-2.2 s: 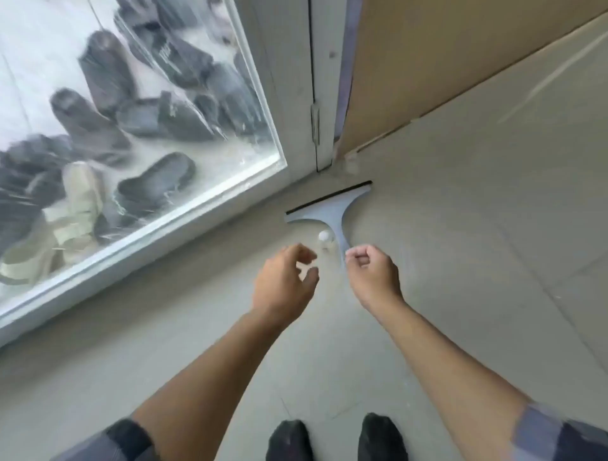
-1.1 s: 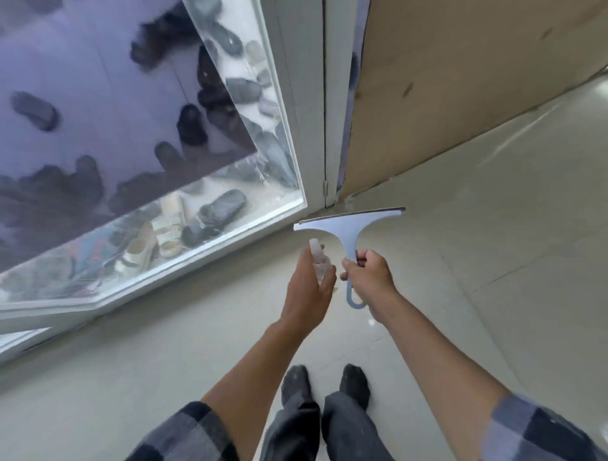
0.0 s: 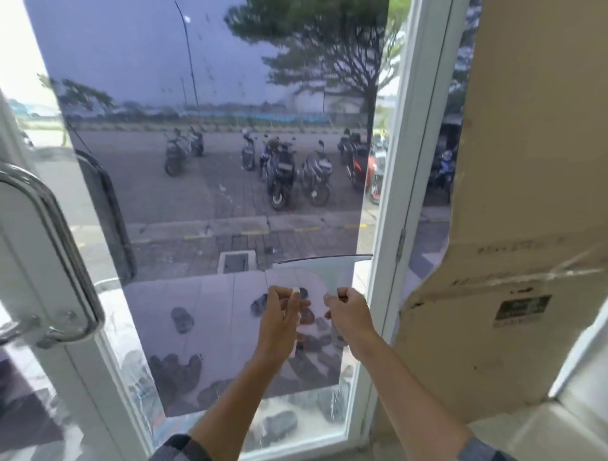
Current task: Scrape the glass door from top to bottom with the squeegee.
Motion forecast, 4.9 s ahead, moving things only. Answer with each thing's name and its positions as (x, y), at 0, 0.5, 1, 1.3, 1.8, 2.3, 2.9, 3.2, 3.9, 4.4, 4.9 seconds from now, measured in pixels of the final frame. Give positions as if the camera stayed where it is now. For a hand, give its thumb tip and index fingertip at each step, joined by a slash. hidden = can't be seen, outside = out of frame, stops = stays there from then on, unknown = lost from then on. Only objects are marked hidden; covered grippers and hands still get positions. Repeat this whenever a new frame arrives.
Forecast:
pale blue squeegee: (333, 280) (289, 160) (295, 96) (279, 40) (285, 15) (284, 25) (291, 31) (298, 34) (371, 44) (396, 68) (346, 61)
small clear spray bottle: (290, 306) (243, 210) (225, 144) (196, 97) (187, 57) hidden hidden hidden (297, 79) (338, 100) (268, 89)
left hand: (296, 293)/(295, 299) (250, 195)/(254, 207) (235, 126)/(232, 133) (200, 73)/(214, 104) (185, 37)/(191, 76) (184, 29)/(196, 73) (185, 20)/(192, 60) (199, 37)/(204, 75) (300, 62)/(299, 95) (344, 86)/(339, 118) (270, 70)/(271, 106)
right hand: (327, 295)/(328, 302) (289, 185)/(288, 190) (292, 115)/(294, 126) (277, 59)/(280, 70) (283, 35)/(284, 43) (282, 47)/(283, 54) (287, 51)/(287, 56) (293, 51)/(294, 61) (362, 53)/(365, 70) (390, 86)/(388, 93) (342, 81)/(341, 88)

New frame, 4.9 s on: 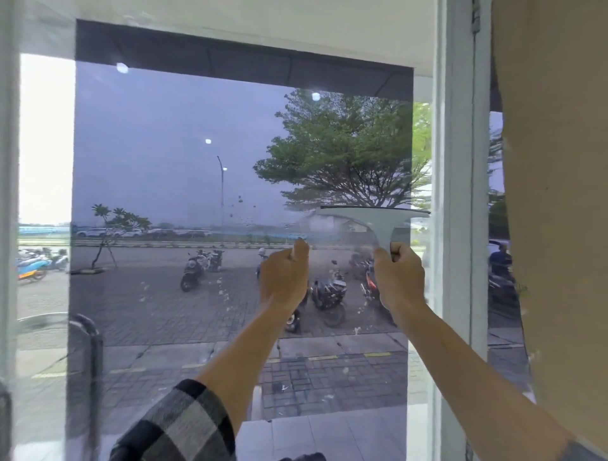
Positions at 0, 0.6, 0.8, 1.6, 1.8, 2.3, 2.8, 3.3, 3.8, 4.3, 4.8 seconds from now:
pale blue squeegee: (382, 230) (291, 226) (268, 223) (205, 237) (216, 245) (284, 231) (280, 229) (98, 210) (115, 212) (207, 226) (174, 227)
small clear spray bottle: (295, 255) hidden hidden hidden hidden hidden hidden hidden (73, 270) (109, 279) (100, 284)
left hand: (299, 237)/(299, 274) (191, 227)/(198, 258) (156, 227)/(170, 263) (119, 277)/(131, 318) (132, 293)/(135, 332) (202, 242)/(203, 276) (204, 231)/(215, 270) (62, 241)/(82, 278) (81, 258)/(88, 270) (113, 258)/(130, 264) (107, 261)/(123, 281)
right hand: (379, 249)/(378, 255) (288, 247)/(287, 253) (266, 246)/(264, 250) (199, 263)/(201, 267) (211, 270)/(211, 275) (280, 253)/(281, 260) (283, 238)/(286, 263) (100, 213)/(127, 227) (108, 215)/(147, 227) (206, 231)/(228, 241) (160, 224)/(192, 229)

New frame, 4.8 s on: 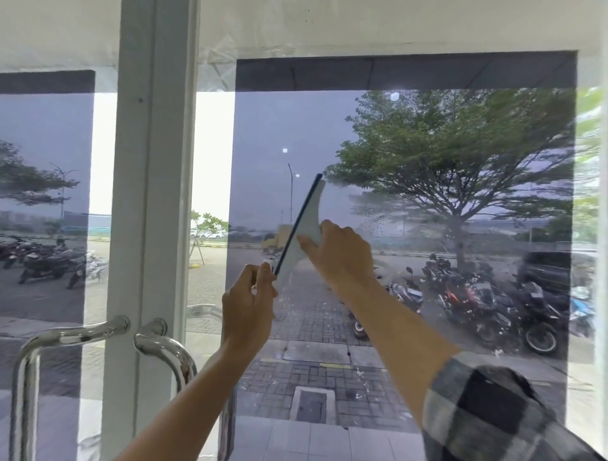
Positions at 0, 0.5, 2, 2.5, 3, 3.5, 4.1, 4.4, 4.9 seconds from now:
pale blue squeegee: (310, 234) (355, 230) (453, 237) (343, 235) (415, 246) (393, 239) (520, 275) (523, 325) (531, 295)
small clear spray bottle: (258, 284) (301, 277) (399, 283) (328, 298) (377, 289) (353, 289) (442, 305) (448, 318) (434, 317)
left hand: (264, 265)/(274, 282) (303, 270)/(314, 291) (400, 277)/(410, 299) (331, 285)/(344, 304) (377, 282)/(390, 305) (355, 278)/(370, 297) (445, 299)/(455, 325) (448, 310)/(461, 339) (434, 310)/(447, 334)
right hand: (300, 231)/(323, 236) (343, 218)/(367, 229) (444, 232)/(465, 239) (333, 232)/(357, 226) (405, 238)/(426, 245) (384, 234)/(409, 243) (514, 267)/(526, 295) (519, 315)/(515, 342) (528, 281)/(518, 316)

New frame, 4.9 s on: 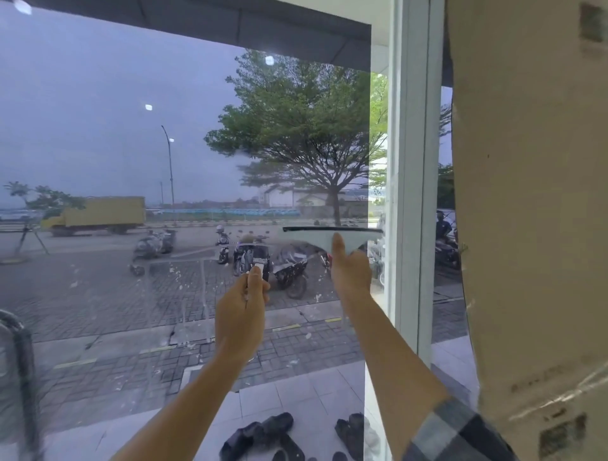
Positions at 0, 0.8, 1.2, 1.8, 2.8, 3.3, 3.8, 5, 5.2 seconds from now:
pale blue squeegee: (339, 244) (304, 276) (327, 272) (338, 276) (182, 299) (54, 318) (20, 315) outside (43, 323)
small clear spray bottle: (256, 276) (205, 284) (227, 259) (286, 262) (80, 312) outside hidden hidden hidden
left hand: (254, 269)/(269, 290) (212, 262)/(214, 312) (234, 238)/(227, 283) (298, 249)/(283, 285) (91, 294)/(80, 342) outside outside outside outside/(35, 372)
right hand: (336, 233)/(332, 264) (299, 264)/(310, 292) (324, 261)/(332, 287) (331, 274)/(340, 295) (167, 297)/(195, 316) (23, 321)/(81, 320) (3, 313)/(48, 327) outside/(16, 331) (30, 325)/(69, 339)

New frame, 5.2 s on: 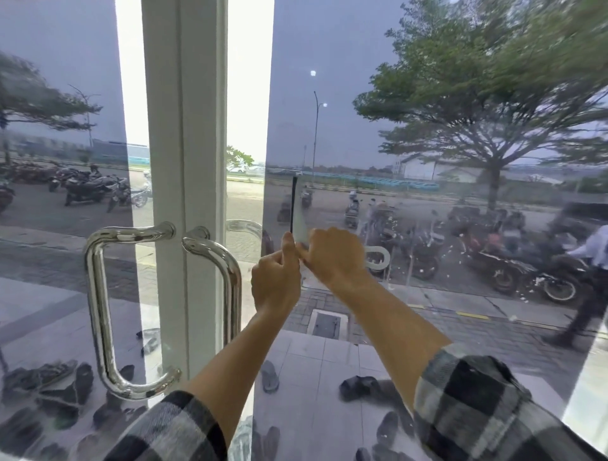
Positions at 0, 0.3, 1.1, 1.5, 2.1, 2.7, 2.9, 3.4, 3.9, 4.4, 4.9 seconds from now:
pale blue squeegee: (304, 239) (376, 246) (418, 255) (487, 262) (512, 246) (535, 286) (525, 309) (570, 261) (561, 321) (473, 322) (387, 311)
left hand: (286, 232)/(302, 272) (351, 241)/(351, 286) (379, 249)/(383, 293) (426, 249)/(418, 297) (445, 264)/(446, 310) (459, 264)/(453, 310) (471, 272)/(460, 319) (480, 272)/(482, 320) (469, 278)/(468, 324) (416, 268)/(413, 312) (325, 266)/(326, 309)
right hand: (296, 238)/(318, 255) (373, 242)/(393, 255) (411, 248)/(433, 258) (482, 257)/(500, 264) (510, 232)/(516, 257) (533, 273)/(519, 301) (528, 299)/(517, 322) (574, 247)/(560, 274) (567, 310)/(549, 337) (476, 321)/(455, 335) (392, 310)/(367, 321)

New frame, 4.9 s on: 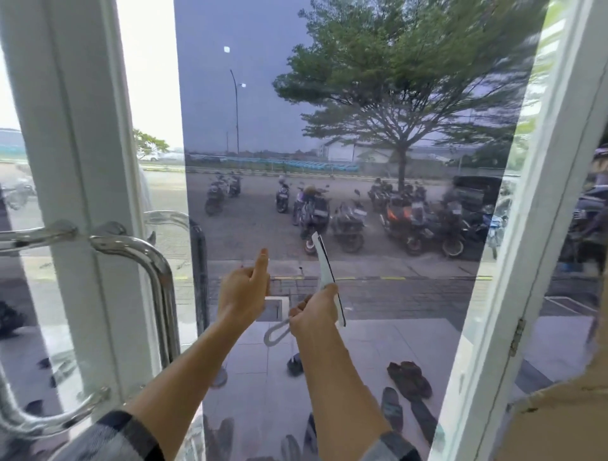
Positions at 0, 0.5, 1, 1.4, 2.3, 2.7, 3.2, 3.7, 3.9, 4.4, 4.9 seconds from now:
pale blue squeegee: (326, 283) (396, 210) (390, 291) (417, 268) (444, 273) (430, 274) (391, 247) (380, 191) (382, 229) (398, 241) (417, 247)
small clear spray bottle: hidden hidden hidden (368, 203) (442, 215) (404, 232) (331, 230) (311, 234) (314, 240) (336, 246) (351, 246)
left hand: (265, 248)/(270, 290) (302, 259)/(295, 294) (338, 253)/(326, 292) (378, 186)/(371, 223) (449, 205)/(435, 238) (410, 223)/(401, 251) (334, 220)/(330, 249) (317, 223)/(310, 256) (315, 234)/(312, 262) (340, 246)/(341, 260) (358, 248)/(358, 254)
right hand: (330, 281)/(310, 296) (399, 197)/(394, 227) (395, 283)/(390, 307) (418, 260)/(416, 290) (443, 268)/(434, 295) (428, 270)/(421, 293) (387, 243)/(385, 269) (375, 178)/(379, 207) (381, 221)/(377, 246) (400, 230)/(394, 258) (417, 239)/(408, 268)

